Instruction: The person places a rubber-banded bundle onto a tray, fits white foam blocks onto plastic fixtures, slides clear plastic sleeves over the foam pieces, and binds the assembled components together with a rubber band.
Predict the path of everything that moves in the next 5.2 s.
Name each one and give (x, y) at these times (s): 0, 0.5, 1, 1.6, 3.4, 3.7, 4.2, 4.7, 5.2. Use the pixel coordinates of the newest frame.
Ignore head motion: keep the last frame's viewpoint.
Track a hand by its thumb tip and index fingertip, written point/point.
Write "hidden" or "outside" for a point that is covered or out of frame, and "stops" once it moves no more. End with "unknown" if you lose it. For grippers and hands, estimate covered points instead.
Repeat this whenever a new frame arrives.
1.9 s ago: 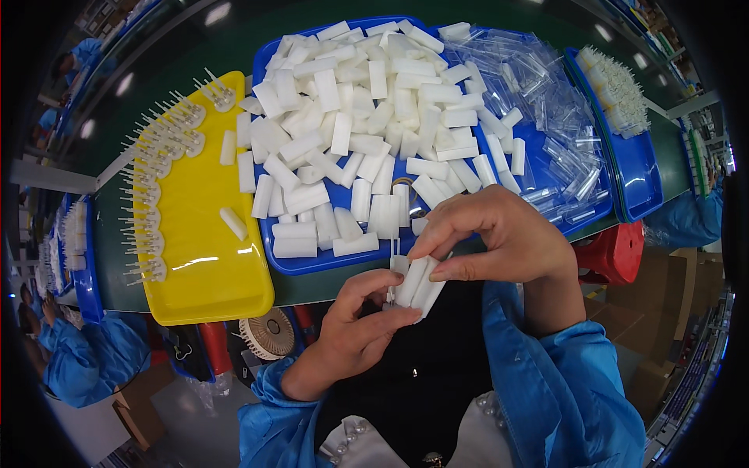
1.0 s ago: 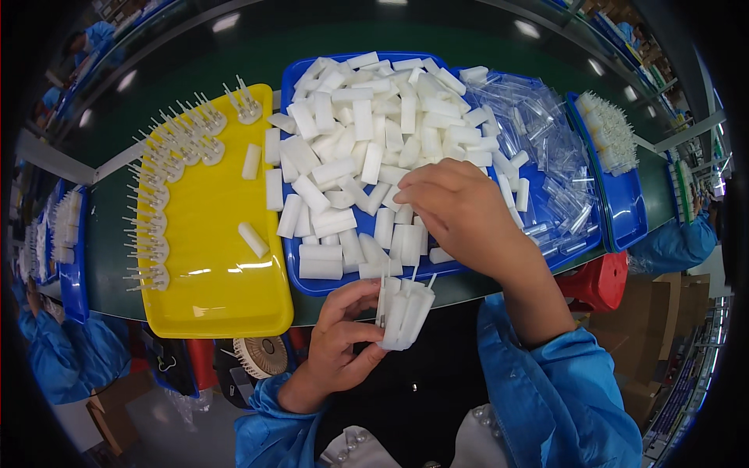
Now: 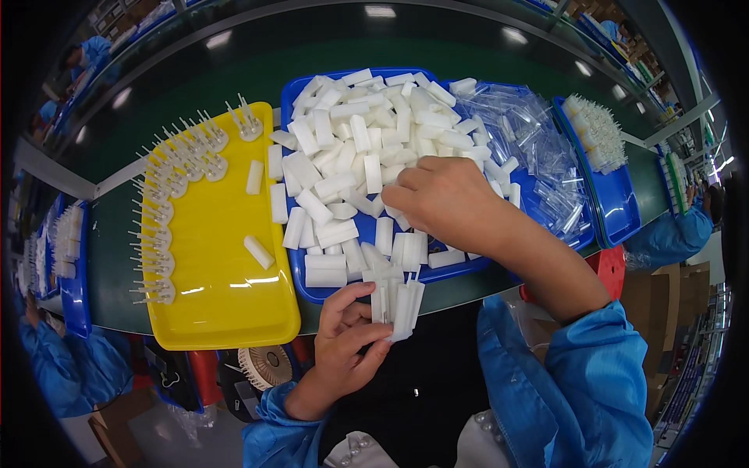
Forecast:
white pronged plastic fixture with foam blocks: (397, 307) (413, 312) (426, 314) (439, 318) (475, 295) (489, 280) (495, 342) (488, 352) (428, 312)
white foam block: hidden (425, 242) (444, 267) (457, 285) hidden hidden hidden hidden hidden
left hand: (388, 334)/(391, 326) (399, 336)/(414, 331) (413, 336)/(430, 329) (424, 341)/(436, 335) (476, 315)/(474, 287) (492, 304)/(472, 276) (486, 360)/(478, 328) (475, 370)/(470, 336) (416, 337)/(402, 295)
right hand: (413, 206)/(399, 197) (450, 250)/(447, 237) (467, 273)/(463, 261) (483, 289)/(483, 280) (568, 317)/(578, 312) unknown

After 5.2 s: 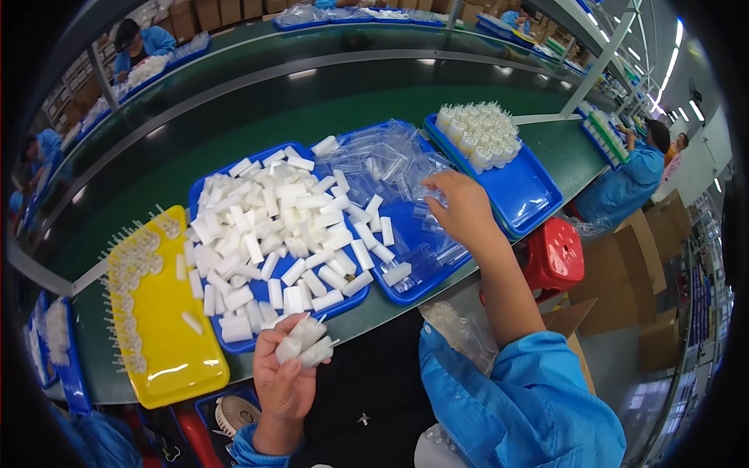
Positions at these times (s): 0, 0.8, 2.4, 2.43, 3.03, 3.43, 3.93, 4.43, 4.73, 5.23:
white pronged plastic fixture with foam blocks: (305, 343) (306, 311) (321, 300) (321, 300) (321, 303) stops
clear plastic sleeve: hidden hidden (350, 267) (349, 265) (350, 270) (367, 262) (347, 271) (353, 271) (359, 268) (351, 276)
left hand: (294, 362)/(285, 333) (301, 327)/(284, 304) (332, 312)/(323, 291) (332, 311)/(323, 291) (333, 310)/(325, 296) stops
right hand: (430, 200)/(427, 186) (408, 185)/(400, 176) (349, 272)/(339, 246) (351, 272)/(339, 246) (357, 267)/(344, 254) (369, 260)/(366, 243) (358, 275)/(348, 256) (364, 268)/(353, 254) (369, 266)/(363, 241) (356, 280)/(350, 257)

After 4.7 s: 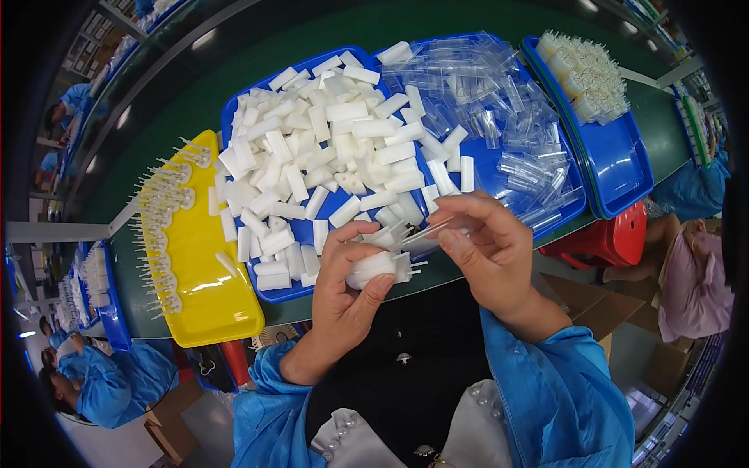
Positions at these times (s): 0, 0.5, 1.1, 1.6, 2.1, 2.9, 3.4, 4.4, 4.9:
clear plastic sleeve: (428, 236) (416, 242) (403, 251) (399, 248) (414, 244) (411, 245) (408, 248) (409, 254) (403, 253)
left hand: (391, 277)/(383, 255) (393, 277)/(382, 256) (384, 271)/(379, 254) (378, 266)/(379, 253) (385, 264)/(377, 248) (386, 262)/(378, 250) (386, 264)/(378, 252) (388, 268)/(377, 250) (391, 281)/(377, 241)
right hand: (441, 236)/(439, 200) (422, 247)/(419, 217) (418, 259)/(415, 232) (415, 253)/(413, 230) (420, 253)/(417, 227) (420, 249)/(418, 225) (422, 252)/(418, 233) (422, 259)/(420, 233) (424, 258)/(422, 235)

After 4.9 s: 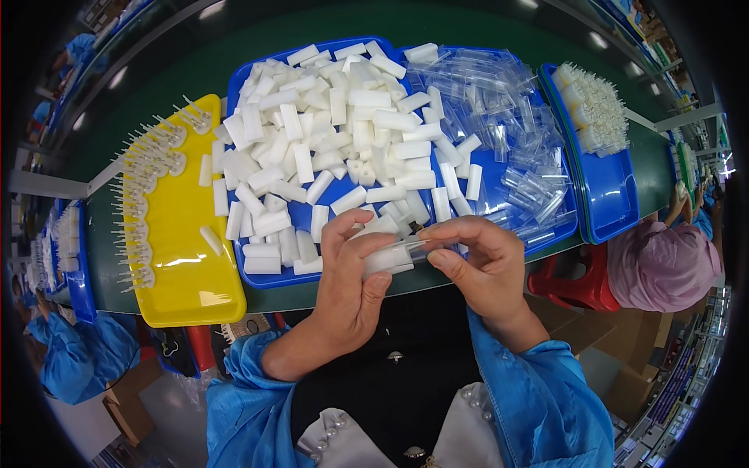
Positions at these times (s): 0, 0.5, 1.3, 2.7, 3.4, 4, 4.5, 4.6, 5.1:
white pronged plastic fixture with foam blocks: (384, 252) (390, 277) (397, 254) (385, 251) (384, 248) stops
clear plastic sleeve: (410, 250) (399, 280) hidden hidden hidden hidden hidden hidden hidden
clear plastic sleeve: hidden hidden hidden (454, 218) (432, 236) (417, 238) (414, 236) (419, 232) (416, 248)
left hand: (396, 278)/(385, 234) (394, 367)/(350, 257) (397, 282)/(386, 251) (395, 271)/(387, 247) (398, 265)/(391, 246) (394, 253)/(386, 234) (388, 250)/(388, 240) (390, 253)/(386, 240) (402, 265)/(384, 238)
right hand: (431, 258)/(431, 234) (411, 311)/(415, 291) (479, 208)/(488, 189) (466, 215)/(449, 182) (440, 238)/(432, 216) (429, 241)/(426, 219) (429, 240)/(426, 214) (432, 234)/(426, 206) (433, 249)/(429, 227)

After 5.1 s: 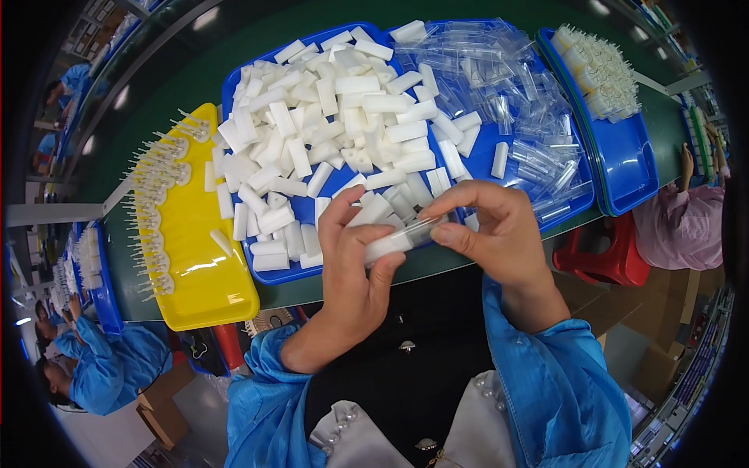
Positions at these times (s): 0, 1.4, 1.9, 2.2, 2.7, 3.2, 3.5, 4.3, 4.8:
clear plastic sleeve: hidden hidden (517, 159) (477, 186) (430, 202) (431, 208) (431, 205) (416, 215) (417, 223)
left hand: (405, 251)/(385, 225) (393, 252)/(388, 234) (394, 253)/(391, 234) (400, 248)/(396, 221) (401, 248)/(396, 222) (400, 249)/(394, 223) (401, 248)/(394, 223) (389, 236)/(382, 223) (391, 238)/(388, 227)
right hand: (433, 232)/(429, 209) (525, 179)/(532, 158) (514, 166)/(513, 148) (479, 192)/(479, 141) (437, 206)/(422, 174) (431, 213)/(423, 183) (435, 212)/(422, 170) (426, 225)/(425, 199) (428, 229)/(428, 200)

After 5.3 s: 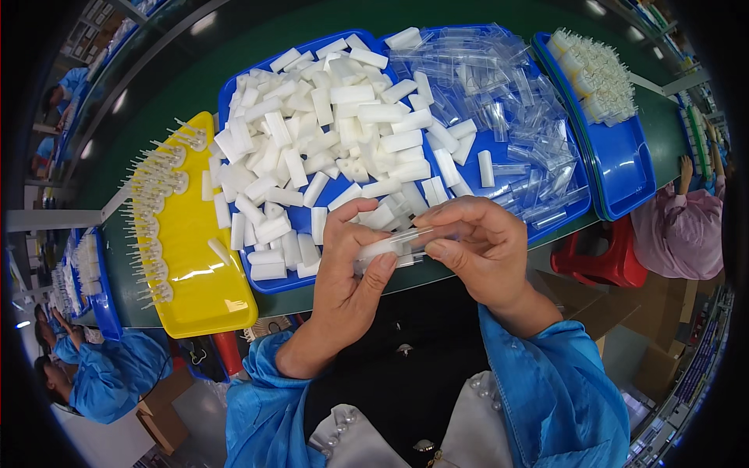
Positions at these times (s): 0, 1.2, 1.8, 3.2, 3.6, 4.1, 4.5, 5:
white pronged plastic fixture with foam blocks: (382, 242) (380, 236) (385, 251) (376, 230) (375, 230) (374, 231) (369, 231) (378, 236)
clear plastic sleeve: (423, 236) (416, 239) (395, 273) hidden hidden hidden hidden hidden
clear plastic sleeve: hidden hidden hidden (499, 166) (427, 207) (423, 218) (411, 225) (412, 236)
left hand: (393, 257)/(389, 241) (394, 258)/(385, 234) (418, 335)/(346, 222) (382, 252)/(379, 225) unknown
right hand: (431, 247)/(429, 217) (428, 245)/(429, 218) (407, 286)/(405, 258) (490, 173)/(493, 148) (427, 222)/(428, 176) (428, 224)/(426, 202) (421, 231)/(425, 208) (421, 240)/(427, 217)

